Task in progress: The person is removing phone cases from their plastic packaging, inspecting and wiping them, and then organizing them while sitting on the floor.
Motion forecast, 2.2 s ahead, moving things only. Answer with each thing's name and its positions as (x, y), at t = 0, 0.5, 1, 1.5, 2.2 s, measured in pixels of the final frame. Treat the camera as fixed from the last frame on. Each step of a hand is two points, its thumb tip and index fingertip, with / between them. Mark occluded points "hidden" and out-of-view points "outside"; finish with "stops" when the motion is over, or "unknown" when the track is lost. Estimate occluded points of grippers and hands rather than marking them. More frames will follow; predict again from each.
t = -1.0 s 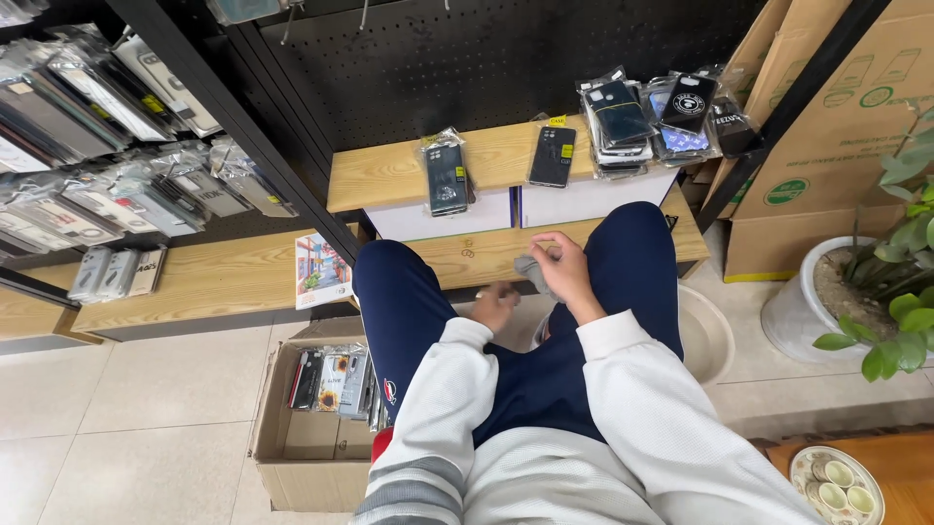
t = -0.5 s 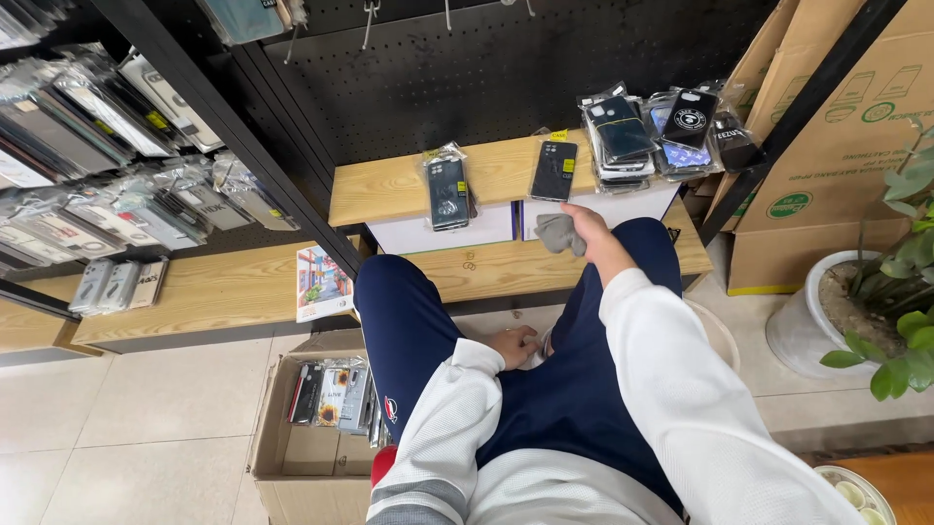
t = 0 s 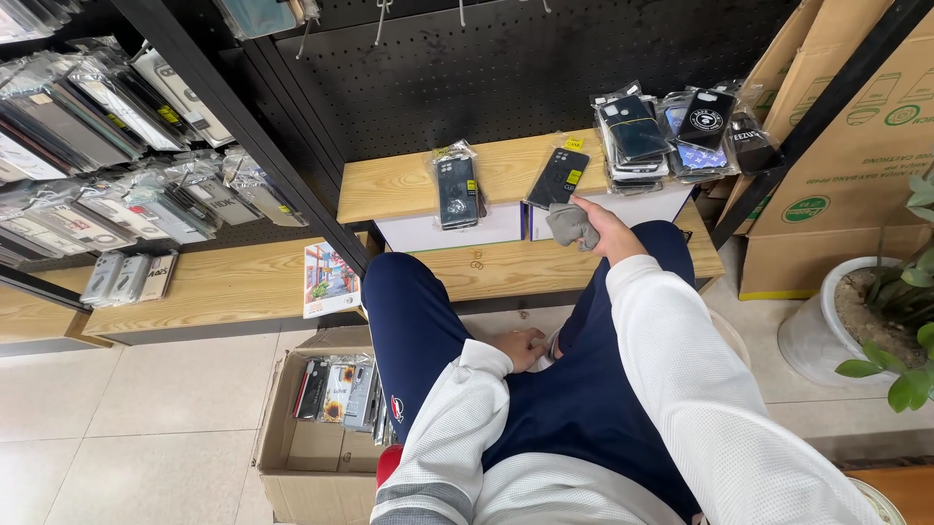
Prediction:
black phone case in plastic sleeve with yellow stickers: (559, 178) (562, 194) (500, 256) (511, 259) (511, 263)
gray wiping cloth: (569, 225) (568, 235) (530, 316) (543, 291) (532, 296)
left hand: (544, 345)/(541, 336) (541, 339)/(540, 332) (499, 277)/(497, 283) (504, 280)/(499, 287) (499, 285)/(503, 285)
right hand: (571, 195)/(573, 208) (566, 206)/(570, 210) (523, 283)/(522, 283) (524, 277)/(530, 261) (520, 292)/(516, 278)

